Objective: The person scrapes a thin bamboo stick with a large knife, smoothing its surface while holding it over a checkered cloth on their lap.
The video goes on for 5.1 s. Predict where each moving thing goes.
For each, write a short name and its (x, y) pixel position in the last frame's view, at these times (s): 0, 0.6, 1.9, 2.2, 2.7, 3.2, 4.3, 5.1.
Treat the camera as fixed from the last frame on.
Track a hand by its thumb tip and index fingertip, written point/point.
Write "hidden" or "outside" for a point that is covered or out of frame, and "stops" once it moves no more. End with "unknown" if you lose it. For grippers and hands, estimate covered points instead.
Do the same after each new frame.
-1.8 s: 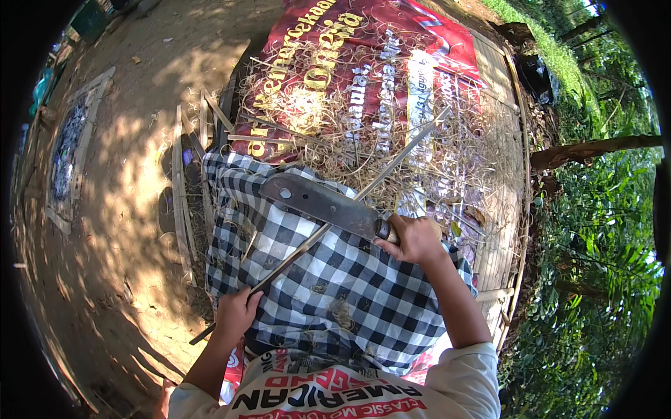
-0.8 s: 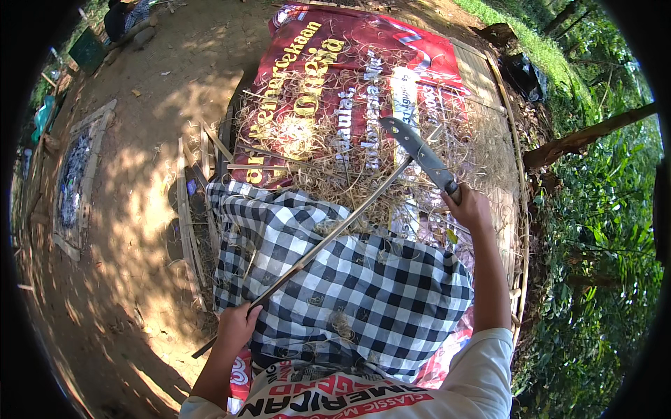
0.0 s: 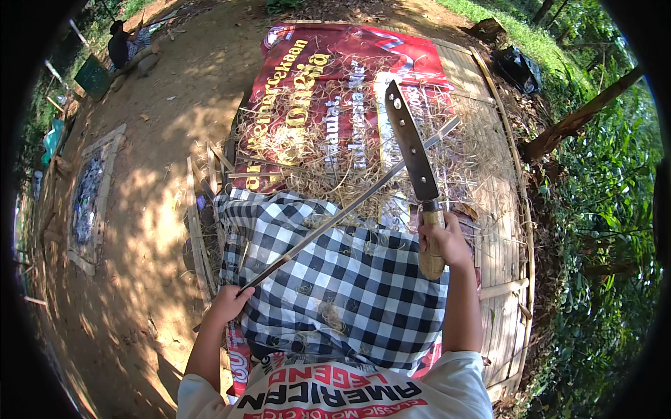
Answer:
large knife with wooden handle: (418, 172) (430, 201) (384, 226) (334, 249) (339, 252) (373, 210) (446, 178) (331, 221)
thin bamboo stick: (331, 223) (330, 240) (328, 243) (315, 246) (327, 228) (320, 229) (318, 207) (307, 216)
right hand: (426, 229)/(424, 224) (439, 250)/(441, 234) (387, 281)/(400, 256) (372, 296)/(371, 265) (358, 286)/(371, 262) (389, 241)/(407, 233) (453, 222)/(464, 214) (354, 251)/(369, 234)

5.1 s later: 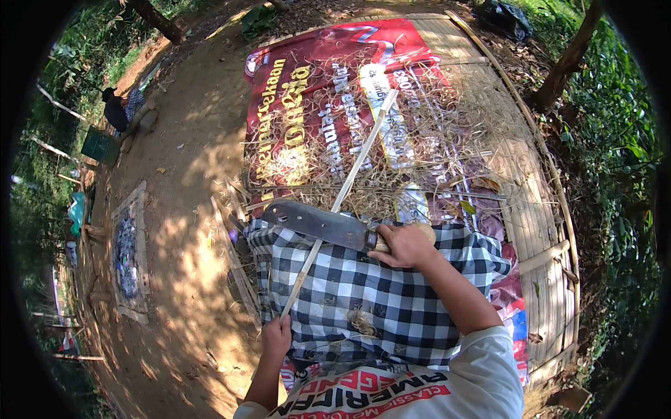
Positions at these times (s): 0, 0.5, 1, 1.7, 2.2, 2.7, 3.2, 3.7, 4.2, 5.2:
large knife with wooden handle: (344, 230) (363, 225) (426, 153) (416, 154) (363, 208) (396, 160) (356, 212) (342, 225) (360, 207) (361, 203)
thin bamboo stick: (325, 228) (337, 230) (352, 228) (325, 226) (321, 225) (319, 241) (319, 230) (320, 240) (325, 246) (326, 237)
right hand: (372, 255)/(385, 234) (390, 236)/(408, 215) (435, 195)/(452, 192) (428, 194)/(435, 187) (404, 221)/(406, 206) (418, 203)/(426, 192) (389, 234)/(392, 211) (366, 245)/(377, 222) (388, 224)/(402, 207) (384, 224)/(401, 209)

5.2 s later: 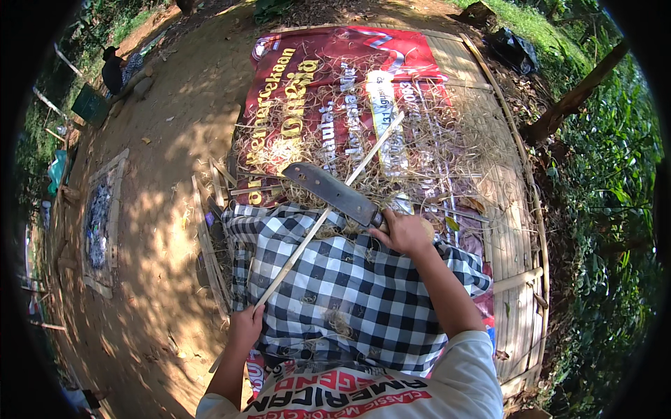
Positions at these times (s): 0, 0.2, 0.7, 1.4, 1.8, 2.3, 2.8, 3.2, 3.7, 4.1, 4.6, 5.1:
large knife with wooden handle: (353, 204) (371, 190) (369, 193) (350, 201) (380, 172) (364, 223) (380, 205) (377, 211) (376, 218) (369, 225) (389, 214) (346, 266)
thin bamboo stick: (311, 234) (313, 237) (312, 239) (309, 239) (314, 241) (312, 254) (316, 258) (317, 259) (321, 258) stops
left hand: (263, 307)/(257, 315) (260, 309)/(255, 316) (259, 311)/(254, 318) (261, 308)/(257, 315) (268, 299)/(262, 308) (274, 299)/(269, 306) stops
right hand: (373, 228)/(391, 216) (389, 211)/(406, 198) (392, 211)/(408, 198) (381, 227)/(384, 205) (407, 203)/(416, 188) (383, 264)/(387, 254) (388, 251)/(392, 240) (393, 254)/(396, 240) (389, 267)/(391, 253) (390, 271)/(390, 255) (392, 273)/(395, 255) (370, 304)/(372, 283)

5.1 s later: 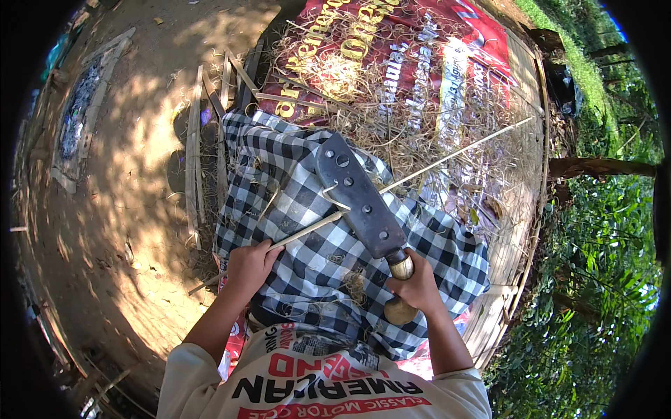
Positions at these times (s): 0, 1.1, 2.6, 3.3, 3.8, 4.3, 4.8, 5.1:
large knife with wooden handle: (377, 226) (417, 219) (385, 204) (428, 193) (404, 201) (421, 191) (415, 193) (422, 186)
thin bamboo stick: (354, 207) (354, 200) (364, 191) (367, 187) (368, 186) (364, 182) (364, 179) (367, 174)
right hand: (394, 275)/(399, 253) (404, 275)/(412, 260) (394, 253)/(404, 237) (410, 249)/(419, 234) (404, 258)/(414, 241) (409, 242)/(422, 229) (407, 249)/(419, 230) (414, 240)/(424, 220)

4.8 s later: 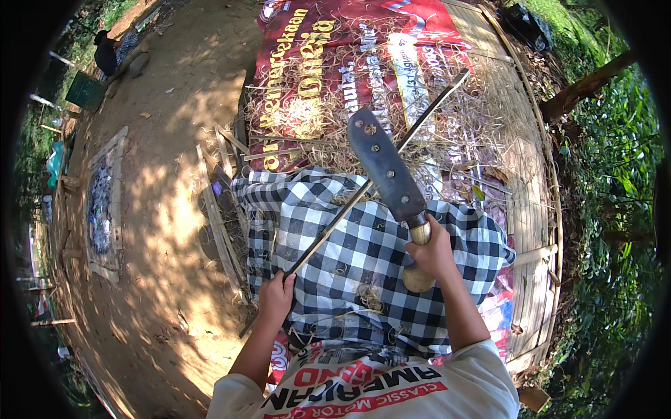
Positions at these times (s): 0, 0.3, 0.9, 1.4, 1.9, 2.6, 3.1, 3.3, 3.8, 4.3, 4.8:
large knife with wooden handle: (401, 193) (403, 184) (403, 188) (363, 225) (411, 200) (435, 175) (352, 232) (411, 181) (412, 192) (404, 206) (424, 187)
thin bamboo stick: (356, 197) (359, 192) (359, 198) (358, 201) (366, 199) (369, 192) (370, 198) (368, 202) (364, 206) (362, 210) (367, 201)
left hand: (292, 274)/(284, 280) (292, 275)/(284, 280) (292, 275)/(284, 282) (292, 273)/(283, 280) (292, 275)/(282, 282) (288, 280)/(279, 293) (291, 282)/(282, 292) stops
right hand: (410, 247)/(417, 225) (412, 236)/(418, 214) (406, 239)/(415, 218) (388, 266)/(391, 246) (407, 255)/(413, 241) (436, 228)/(443, 216) (390, 267)/(393, 248) (415, 237)/(424, 215) (418, 245)/(428, 219) (423, 252)/(425, 226) (425, 243)/(428, 226)

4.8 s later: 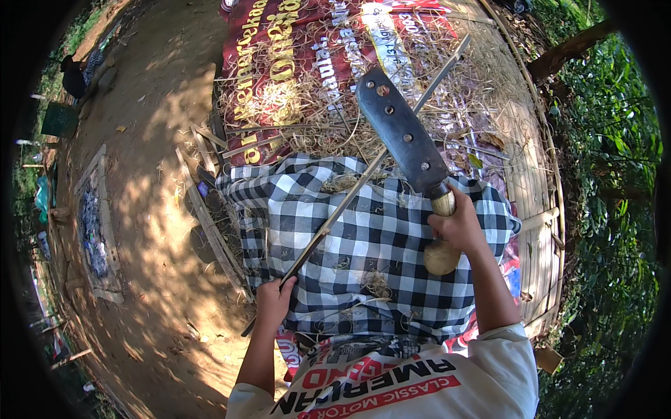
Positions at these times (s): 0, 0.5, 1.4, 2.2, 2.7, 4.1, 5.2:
large knife with wooden handle: (421, 163) (375, 220) (387, 210) (388, 223) (386, 235) (448, 167) (354, 202)
thin bamboo stick: (361, 182) (359, 189) (359, 190) (356, 187) (348, 194) (357, 175) (347, 177)
left hand: (295, 277)/(287, 288) (295, 277)/(288, 287) (297, 277)/(289, 287) (295, 277)/(287, 289) (294, 277)/(287, 287) (281, 273)/(275, 279) (285, 276)/(281, 286)
right hand: (429, 224)/(430, 204) (410, 255)/(411, 232) (401, 271)/(403, 248) (402, 283)/(401, 263) (407, 286)/(406, 262) (441, 226)/(455, 214) (387, 238)/(401, 212)

